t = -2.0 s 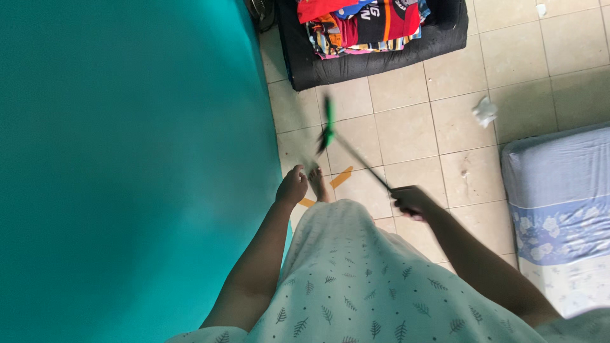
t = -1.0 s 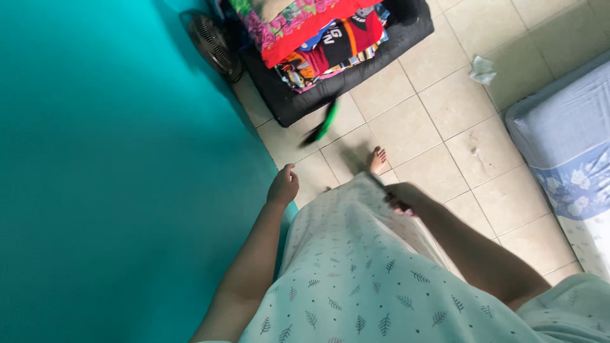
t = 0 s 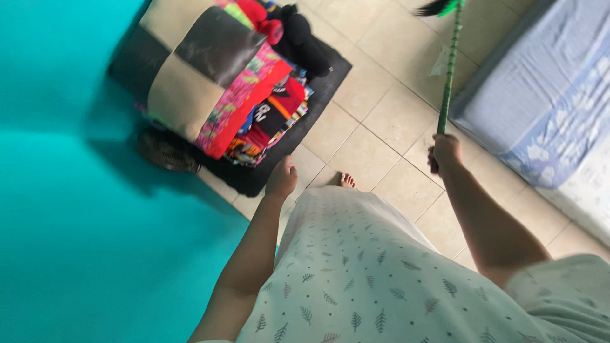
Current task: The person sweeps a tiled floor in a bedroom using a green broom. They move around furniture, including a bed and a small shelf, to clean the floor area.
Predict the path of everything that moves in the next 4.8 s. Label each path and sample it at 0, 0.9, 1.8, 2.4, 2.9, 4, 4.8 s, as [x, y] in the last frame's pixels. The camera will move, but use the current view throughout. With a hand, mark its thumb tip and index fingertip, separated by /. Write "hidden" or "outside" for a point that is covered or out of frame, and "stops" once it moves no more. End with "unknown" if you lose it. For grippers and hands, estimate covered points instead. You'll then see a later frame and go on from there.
green broom: [452, 62] [420, 178] [462, 245] [523, 271] [578, 233] [496, 238] [492, 101]
left hand: [293, 168]/[291, 158] [376, 69]/[383, 64] [440, 95]/[447, 93] [508, 139]/[510, 135] [502, 128]/[504, 124] [452, 88]/[456, 84] [426, 68]/[433, 63]
right hand: [436, 137]/[434, 137] [384, 147]/[387, 148] [415, 246]/[414, 251] [507, 238]/[513, 236] [520, 225]/[519, 222] [457, 226]/[461, 231] [441, 164]/[443, 165]

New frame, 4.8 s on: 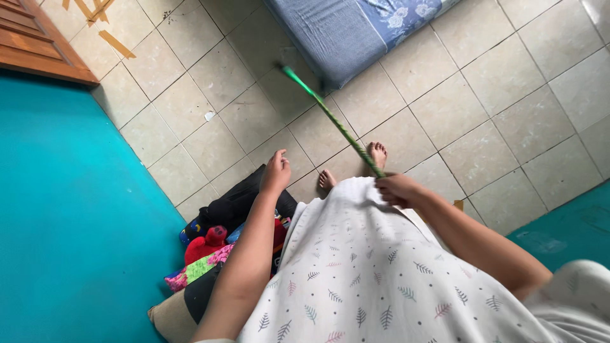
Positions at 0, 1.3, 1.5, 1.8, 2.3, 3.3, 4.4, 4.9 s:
green broom: [334, 120] [344, 128] [455, 157] [511, 160] [348, 114] [263, 132] [241, 108] [311, 136]
left hand: [285, 161]/[284, 151] [297, 150]/[296, 139] [311, 145]/[311, 134] [326, 136]/[324, 124] [317, 143]/[311, 134] [305, 209]/[295, 204] [260, 188]/[249, 182] [196, 160]/[186, 152]
right hand: [379, 182]/[380, 181] [392, 202]/[395, 203] [451, 215]/[454, 221] [464, 180]/[472, 178] [345, 138]/[354, 134] [360, 147]/[367, 147] [313, 127]/[320, 129] [316, 151]/[320, 151]

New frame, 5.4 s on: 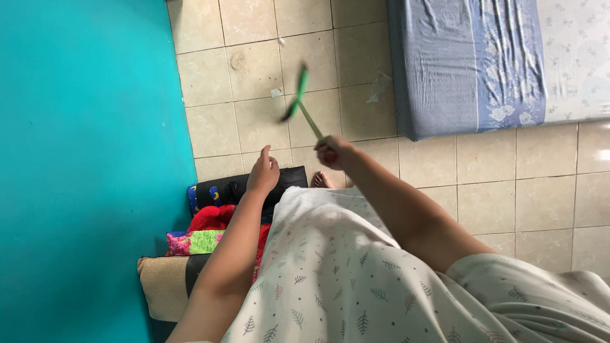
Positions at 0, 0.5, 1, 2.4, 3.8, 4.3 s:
green broom: [306, 114] [393, 114] [312, 5] [329, 127] [226, 87] [167, 72]
crumpled white tissue: [378, 87] [378, 87] outside hidden hidden outside
left hand: [275, 160]/[268, 146] [284, 140]/[277, 127] [295, 98]/[284, 85] [275, 133]/[262, 128] [177, 149]/[166, 143] [157, 153]/[146, 148]
right hand: [317, 148]/[325, 147] [374, 145]/[380, 143] [343, 68]/[348, 66] [357, 123]/[359, 119] [260, 60]/[261, 65] [226, 93]/[231, 98]

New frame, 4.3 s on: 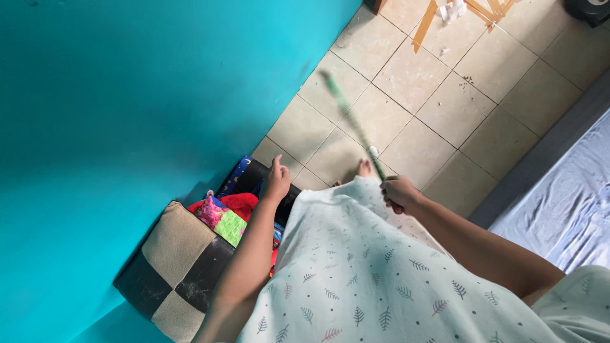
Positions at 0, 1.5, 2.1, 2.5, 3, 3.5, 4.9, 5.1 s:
green broom: [355, 124] [386, 6] outside [478, 108] [437, 93] [458, 76] [360, 149] [372, 150]
left hand: [285, 169]/[279, 155] [309, 54]/[306, 39] [343, 11]/outside outside outside [416, 7]/[428, 8] [404, 49]/[417, 49] [388, 65]/[400, 66]
right hand: [383, 185]/[382, 191] [413, 30]/[419, 30] [490, 12]/[486, 17] [418, 129]/[419, 133] [391, 73]/[396, 76] [382, 90]/[376, 92] [316, 182]/[311, 193] [329, 184]/[321, 192]

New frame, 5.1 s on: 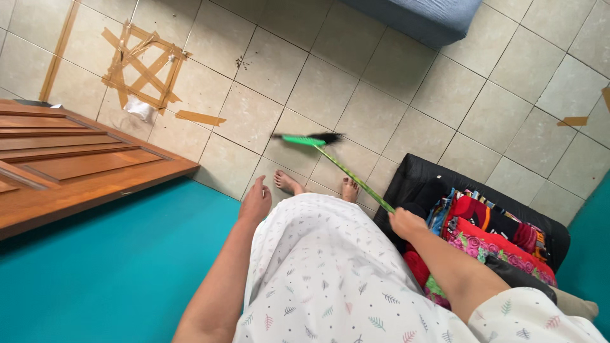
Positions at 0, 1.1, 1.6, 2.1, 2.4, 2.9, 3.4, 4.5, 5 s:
green broom: [343, 170] [302, 96] [303, 93] [305, 93] [308, 87] [372, 122] [285, 151] [298, 135] [222, 53]
small white paper scrap: [324, 137] [327, 137] [327, 133] [218, 109] [152, 94] stops
left hand: [267, 190]/[263, 176] [329, 144]/[325, 141] [322, 134]/[322, 133] [298, 133]/[295, 122] [282, 144]/[280, 127] [277, 193]/[274, 186] [229, 205]/[229, 199] [196, 185]/[198, 180] [199, 165]/[200, 160]
right hand: [390, 212]/[399, 217] [342, 142]/[345, 140] [344, 137]/[347, 136] [344, 135]/[348, 134] [358, 128]/[361, 125] [392, 170]/[397, 180] [263, 186]/[262, 181] [262, 164]/[260, 167] [267, 111]/[272, 103]

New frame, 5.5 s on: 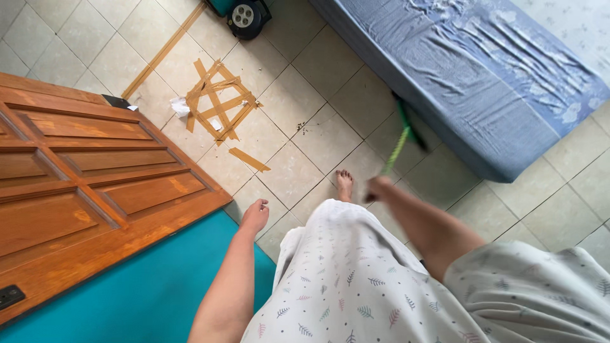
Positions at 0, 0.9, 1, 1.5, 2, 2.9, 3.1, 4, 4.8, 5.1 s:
green broom: [398, 148] [379, 97] [372, 90] [216, 78] [309, 30] outside outside outside [228, 25] outside
left hand: [266, 208]/[266, 202] [264, 183]/[264, 178] [261, 175]/[261, 171] [228, 136]/[229, 133] [220, 128]/[223, 126] [221, 60]/[223, 61] [222, 67]/[224, 68] [229, 55]/[232, 57] [230, 57]/[231, 58] [226, 69]/[228, 70]
right hand: [373, 206]/[379, 202] [381, 137]/[380, 137] [358, 132]/[357, 134] [257, 99]/[263, 99] [282, 73]/[283, 77] outside [275, 33]/[277, 33] outside [282, 0]/[284, 9] [235, 2]/[239, 5]

